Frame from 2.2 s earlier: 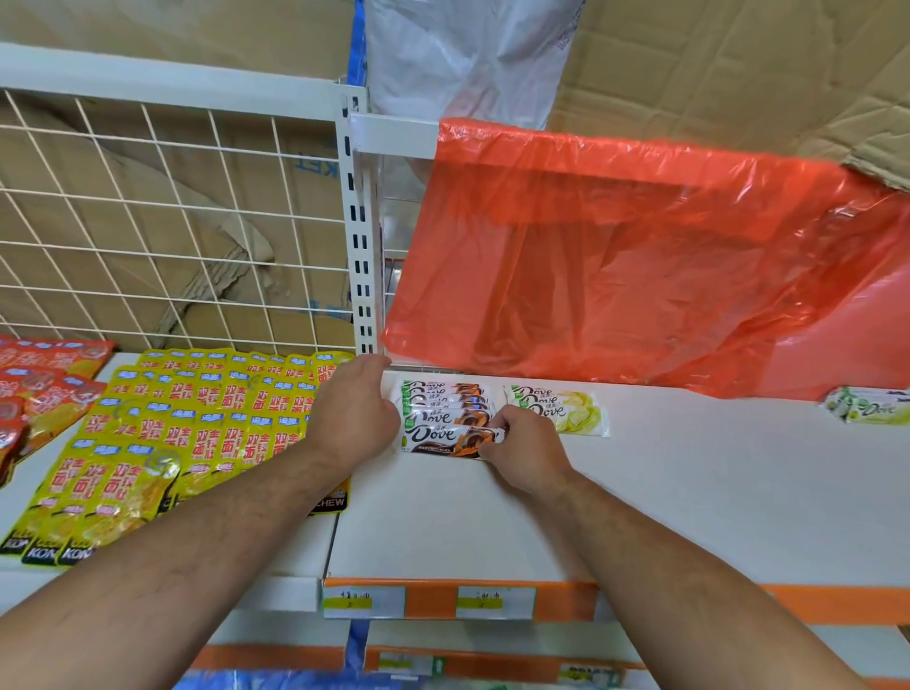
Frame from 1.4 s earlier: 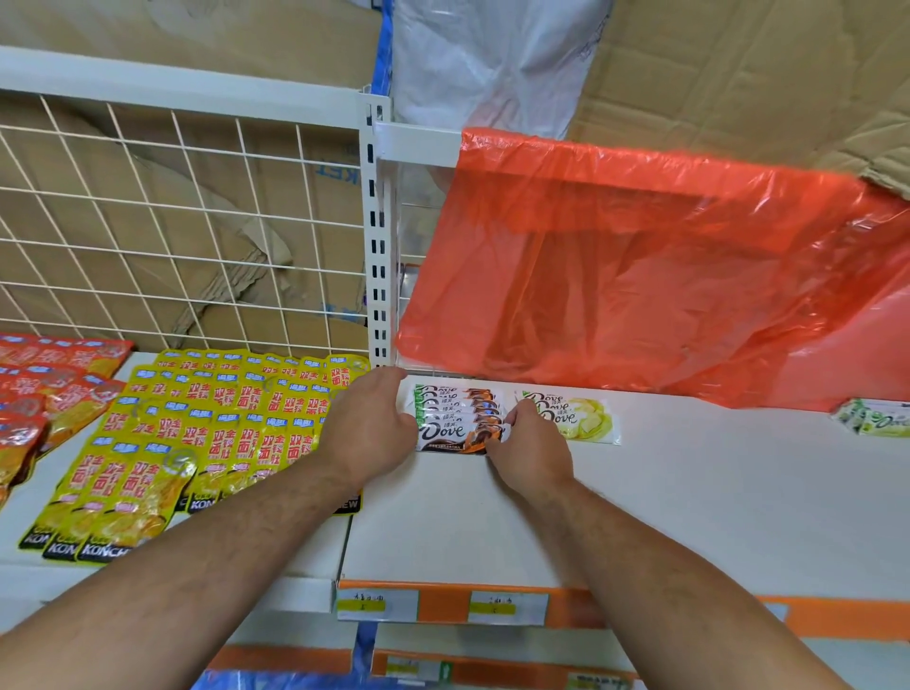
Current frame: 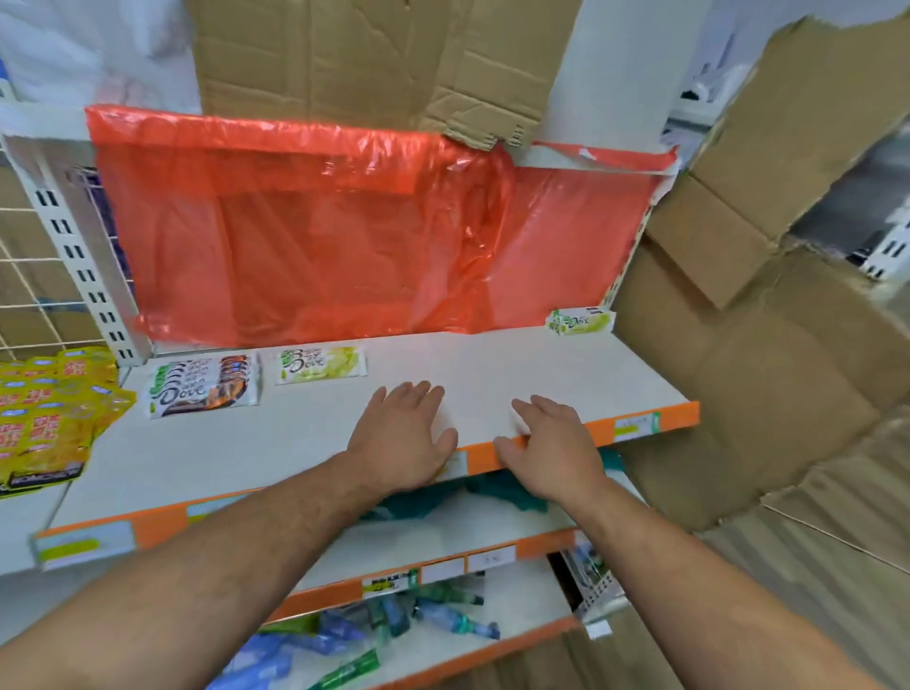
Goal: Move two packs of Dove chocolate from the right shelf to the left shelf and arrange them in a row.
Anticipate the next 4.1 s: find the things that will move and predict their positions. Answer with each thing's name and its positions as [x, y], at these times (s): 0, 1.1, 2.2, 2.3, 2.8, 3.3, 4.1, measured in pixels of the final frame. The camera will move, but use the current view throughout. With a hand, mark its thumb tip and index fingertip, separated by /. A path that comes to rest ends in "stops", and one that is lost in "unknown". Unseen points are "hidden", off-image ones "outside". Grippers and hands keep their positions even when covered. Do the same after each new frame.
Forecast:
green and white Dove pack: [580, 322] [580, 322] [583, 334] [586, 338] [583, 337] [576, 357] [583, 378]
blue and brown Dove pack: hidden hidden [583, 328] [583, 331] [579, 325] [558, 337] [561, 347]
left hand: [455, 427]/[440, 383] [567, 349]/[556, 323] [559, 335]/[565, 328] [559, 335]/[565, 331] [545, 327]/[554, 327] [515, 347]/[526, 347] [534, 353]/[537, 343]
right hand: [502, 433]/[519, 395] [598, 366]/[609, 347] [605, 334]/[603, 324] [604, 336]/[602, 325] [606, 331]/[604, 330] [606, 353]/[595, 349] [613, 375]/[607, 376]

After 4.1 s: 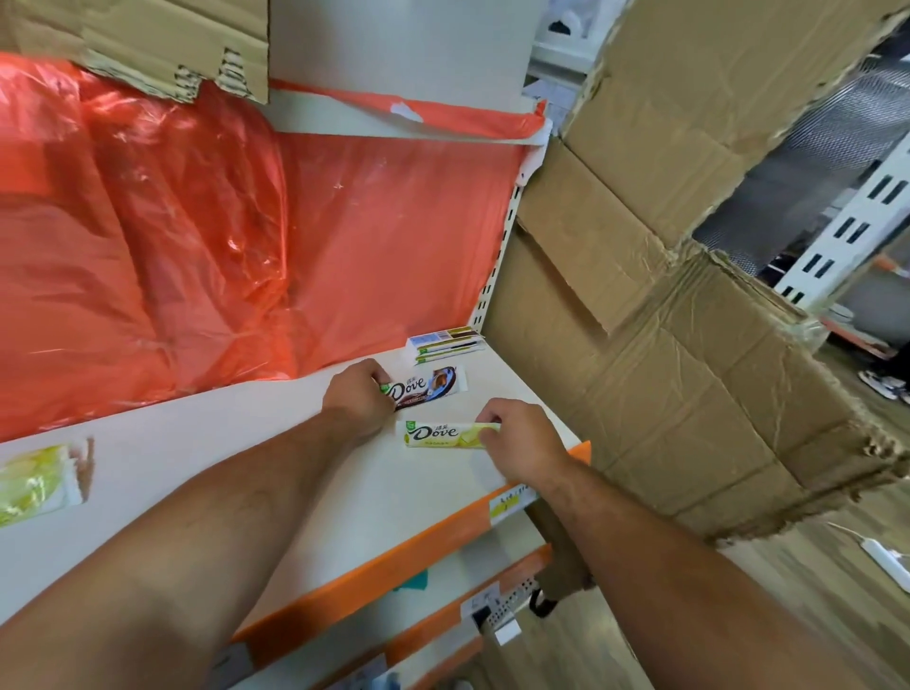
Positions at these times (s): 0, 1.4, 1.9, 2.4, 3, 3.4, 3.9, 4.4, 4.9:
green and white Dove pack: [449, 434] [107, 607] outside outside outside outside stops
blue and brown Dove pack: [422, 387] [8, 571] outside outside outside outside outside outside outside
left hand: [384, 402]/[387, 389] outside outside outside outside outside outside outside outside
right hand: [487, 427]/[479, 430] [176, 562]/[161, 570] [1, 568]/outside [17, 508]/[7, 508] [15, 485]/[48, 465] outside outside outside outside

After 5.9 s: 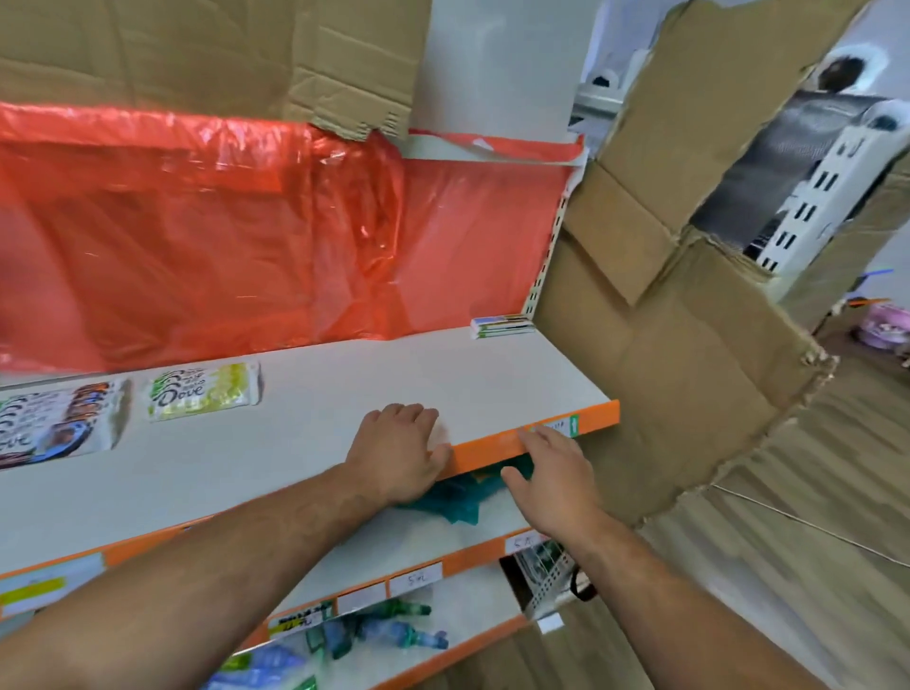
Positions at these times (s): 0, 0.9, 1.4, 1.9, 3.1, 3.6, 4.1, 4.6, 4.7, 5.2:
blue and brown Dove pack: hidden [504, 314] [508, 315] [503, 324] [434, 359] [349, 405] [210, 439] [12, 460] [1, 456] [10, 449]
orange and brown Dove pack: hidden [507, 323] [509, 322] [507, 335] [447, 393] [392, 441] [272, 464] [72, 475] [61, 476] [63, 472]
left hand: [448, 438]/[436, 417] [486, 341]/[482, 325] [482, 331]/[487, 328] [492, 355]/[485, 344] [400, 376]/[411, 371] [306, 433]/[311, 423] [162, 468]/[169, 458] outside outside outside
right hand: [505, 462]/[521, 424] [520, 360]/[525, 342] [511, 354]/[527, 341] [511, 350]/[528, 336] [475, 386]/[478, 384] [428, 432]/[427, 429] [314, 448]/[316, 445] [126, 456]/[129, 443] [111, 458]/[121, 446] [112, 457]/[113, 452]

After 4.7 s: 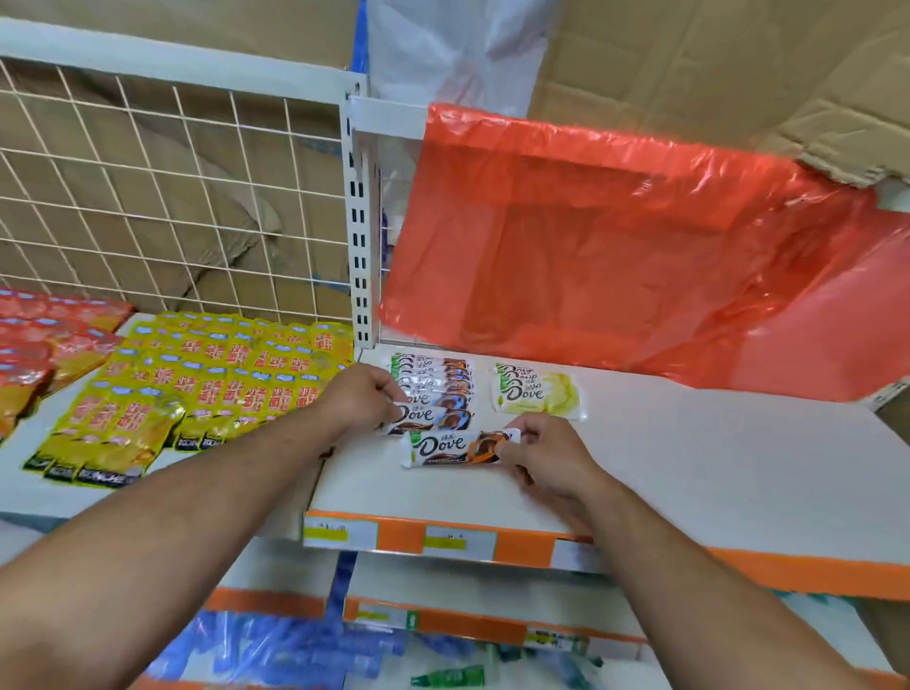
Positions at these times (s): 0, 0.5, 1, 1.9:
orange and brown Dove pack: [459, 447] [455, 442] [447, 443] [429, 423]
left hand: [398, 414]/[400, 406] [386, 396]/[395, 400] [389, 392]/[391, 392] [386, 394]/[388, 361]
right hand: [496, 445]/[501, 435] [489, 442]/[494, 439] [480, 445]/[488, 441] [467, 422]/[480, 422]

